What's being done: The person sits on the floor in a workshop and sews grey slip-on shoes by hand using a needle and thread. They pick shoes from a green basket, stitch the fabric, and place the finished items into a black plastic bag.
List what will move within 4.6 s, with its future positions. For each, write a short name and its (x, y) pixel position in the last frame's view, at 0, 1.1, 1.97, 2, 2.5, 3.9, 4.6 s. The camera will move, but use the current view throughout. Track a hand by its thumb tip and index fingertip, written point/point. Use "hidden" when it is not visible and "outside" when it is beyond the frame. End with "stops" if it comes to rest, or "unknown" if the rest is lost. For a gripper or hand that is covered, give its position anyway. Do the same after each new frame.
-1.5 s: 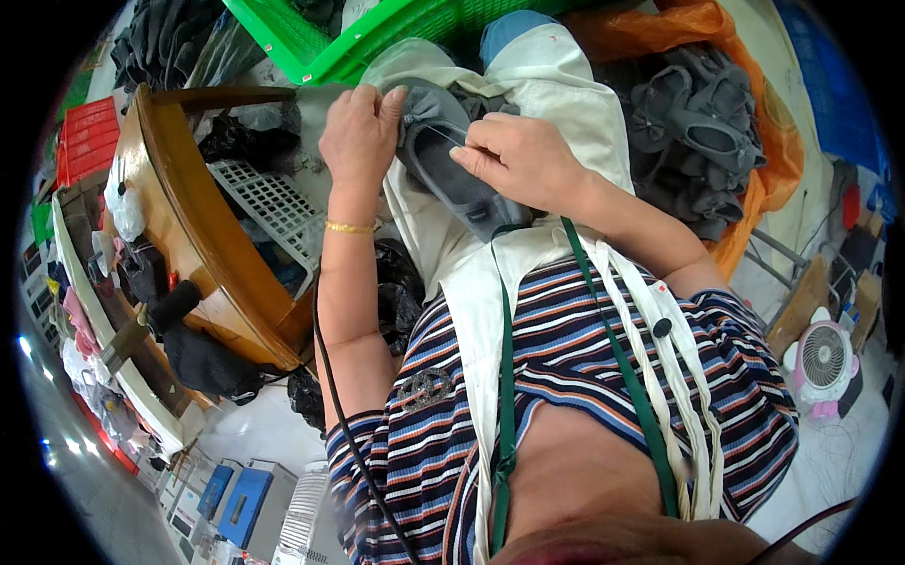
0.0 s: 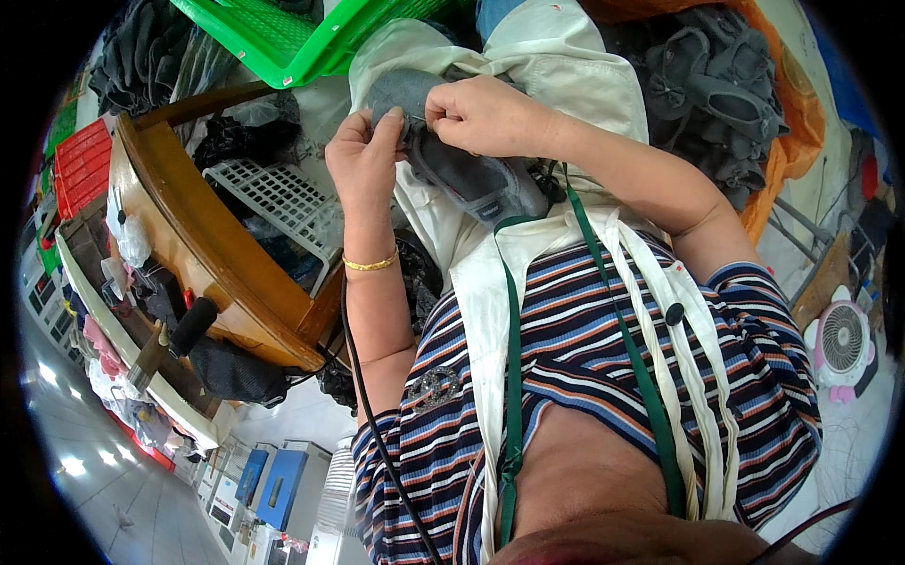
left hand: (393, 111)/(395, 121) (395, 115)/(401, 119) (395, 116)/(398, 125) (395, 115)/(398, 124) (402, 112)/(406, 119) (424, 130)/(399, 124) (390, 71)/(371, 72)
right hand: (441, 125)/(439, 124) (436, 121)/(432, 115) (422, 111)/(426, 102) (418, 108)/(423, 99) (401, 109)/(406, 102) (445, 81)/(441, 74) (462, 118)/(472, 114)

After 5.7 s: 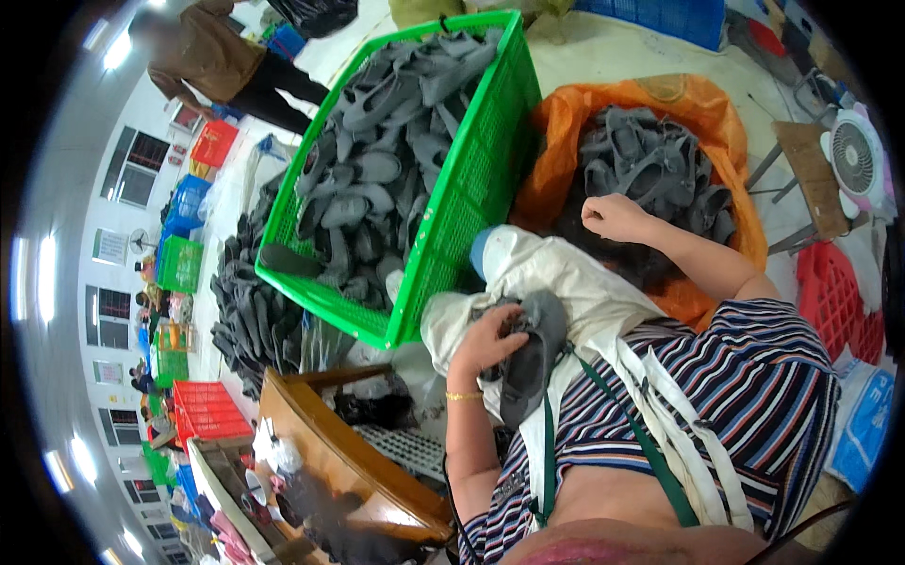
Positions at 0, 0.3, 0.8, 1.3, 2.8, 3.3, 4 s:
black plastic bag: (314, 14) (314, 14) (391, 14) (394, 30) (384, 230) (365, 226) (382, 233)
left hand: (522, 338)/(517, 311) (505, 320)/(503, 309) (464, 308)/(465, 304) (425, 266)/(423, 284) (427, 261)/(408, 256) (454, 271)/(425, 253) (399, 262)/(397, 256)
right hand: (586, 224)/(591, 222) (544, 116)/(554, 101) (452, 33)/(472, 15) (422, 18)/(445, 11) (480, 236)/(461, 235) (436, 238)/(449, 218) (416, 201)/(412, 189)

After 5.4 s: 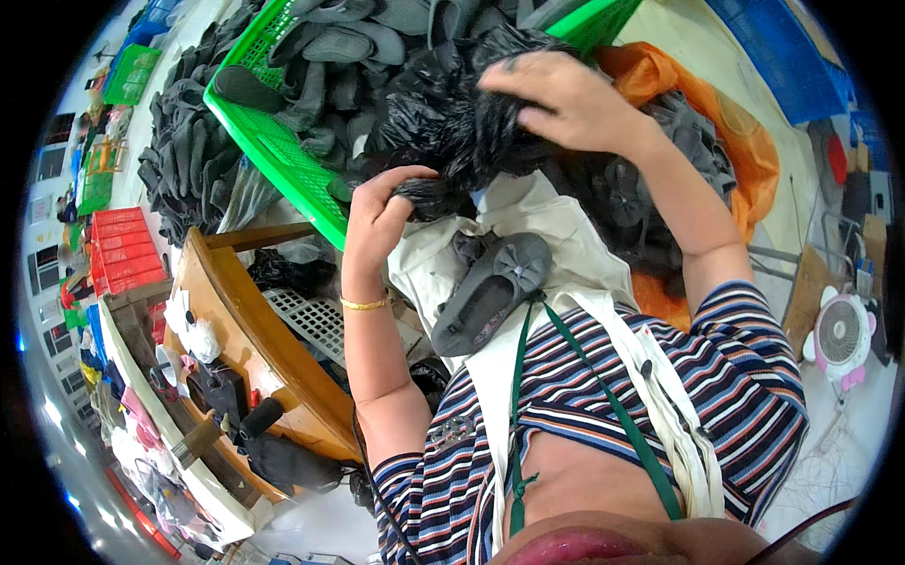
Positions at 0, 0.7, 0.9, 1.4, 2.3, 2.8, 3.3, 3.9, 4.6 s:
black plastic bag: (460, 120) (455, 113) (439, 109) (441, 108) (417, 143) (426, 125) (450, 100) (441, 109) (417, 108)
left hand: (414, 200)/(429, 175) (352, 171)/(352, 160) (283, 212)/(274, 189) (326, 251)/(325, 226) (330, 263)/(345, 256) (300, 261)/(313, 248) (274, 261)/(286, 215) (354, 182)/(360, 188) (433, 181)/(399, 146)
right hand: (533, 111)/(498, 88) (607, 63)/(597, 45) (611, 70)/(612, 52) (418, 167)/(405, 164) (418, 112)/(414, 97) (423, 81)/(421, 87) outside (399, 9)/(391, 13) (400, 210)/(356, 159)

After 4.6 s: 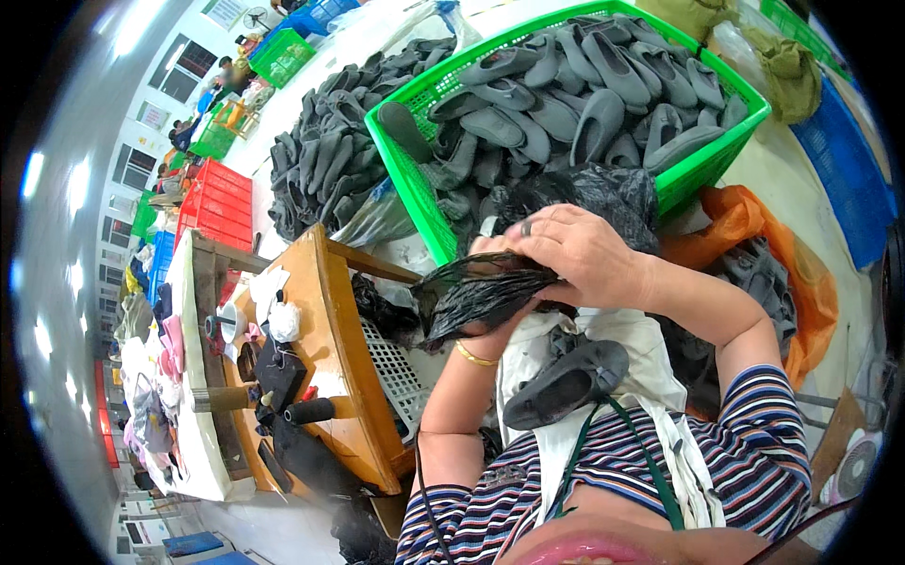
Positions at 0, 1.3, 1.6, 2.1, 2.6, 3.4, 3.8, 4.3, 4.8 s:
grey slip-on shoe with bow: (567, 384) (567, 384) (567, 384) (567, 384) (567, 384) (559, 407) (565, 393) stops
black plastic bag: (566, 219) (582, 214) (580, 228) (555, 228) (523, 168) (567, 186) (323, 307) (304, 511) (301, 538)
left hand: (557, 277)/(540, 241) (530, 256)/(539, 257) (500, 256)/(489, 252) (465, 218)/(479, 230) (575, 274)/(519, 242) (564, 427)/(560, 404) (276, 509)/(235, 469) (216, 479)/(208, 487) outside
right hand: (534, 289)/(520, 241) (565, 276)/(536, 278) (595, 225)/(585, 234) (606, 201)/(590, 188) (579, 110)/(578, 101) (564, 62)/(548, 57) (135, 168)/(130, 167) outside (419, 312)/(417, 307)

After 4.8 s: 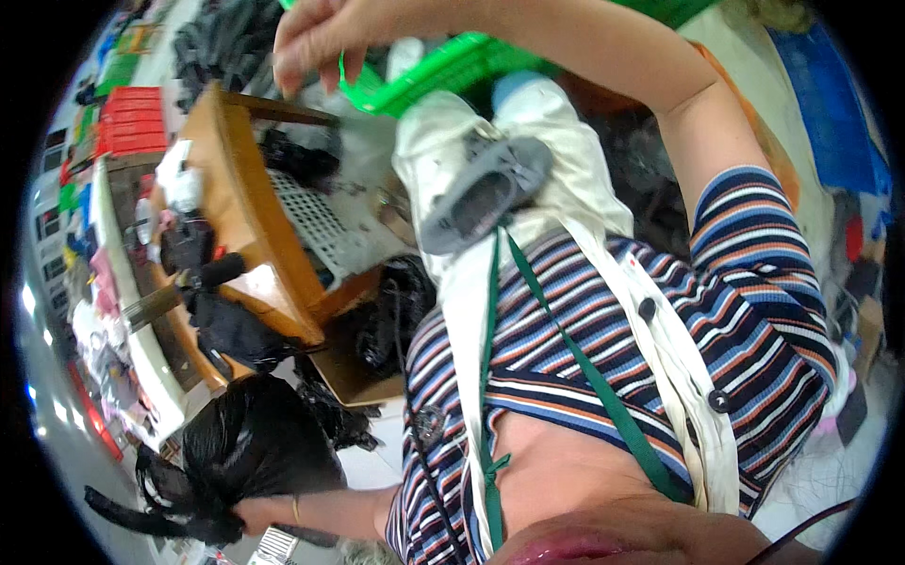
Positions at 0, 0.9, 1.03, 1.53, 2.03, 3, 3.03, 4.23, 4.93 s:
grey slip-on shoe with bow: (488, 194) (502, 166) (511, 160) (517, 152) (531, 137) (537, 135) (536, 136) (537, 148) (553, 172)
sewing needle with thread: hidden (559, 174) (557, 170) (546, 138) (593, 88) (590, 115) (590, 115) (555, 151) (567, 175)
left hand: (227, 497)/(236, 505) (493, 215)/(492, 218) (513, 196)/(506, 201) (519, 170)/(514, 180) (514, 152)/(517, 165) (522, 171)/(522, 172) (524, 175)/(522, 176) (519, 145)/(518, 151) (545, 175)/(537, 184)
right hand: (273, 84)/(279, 91) (564, 172)/(567, 181) (562, 167)/(564, 184) (545, 146)/(554, 160) (592, 100)/(571, 104) (595, 117)/(592, 115) (594, 116)/(593, 114) (563, 156)/(577, 160) (573, 183)/(593, 189)

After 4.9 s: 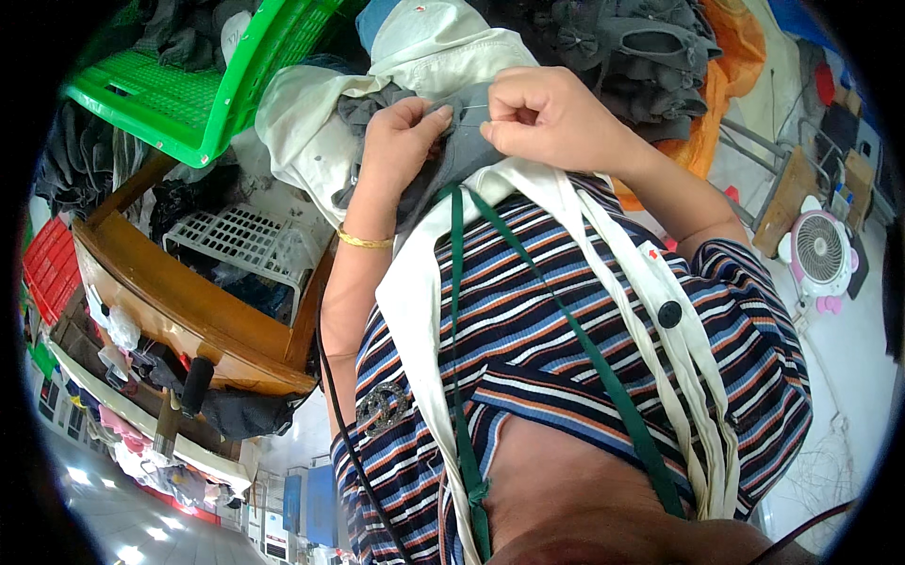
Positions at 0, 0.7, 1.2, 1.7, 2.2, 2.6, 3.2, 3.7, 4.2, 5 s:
grey slip-on shoe with bow: (452, 147) (429, 176) (466, 141) (465, 149) (467, 149) (461, 150) (446, 161) (446, 159) (440, 164) (449, 137)
sewing needle with thread: (477, 127) (479, 134) (480, 137) (463, 128) (460, 128) (452, 118) hidden hidden hidden (465, 110)
left hand: (446, 110)/(441, 121) (469, 116)/(450, 117) (458, 134)/(453, 137) (453, 136)/(450, 139) (453, 143)/(447, 142) (442, 129)/(443, 126) (439, 137)/(431, 135) (444, 142)/(435, 140) (437, 144)/(428, 140) (435, 141)/(435, 143)
right hand: (490, 136)/(521, 133) (464, 155)/(482, 136) (499, 116)/(482, 81) (475, 128)/(485, 118) (473, 125)/(480, 119) (474, 124)/(475, 117) (447, 142)/(447, 131) (451, 134)/(450, 126) (450, 142)/(448, 132) (478, 106)/(482, 106)

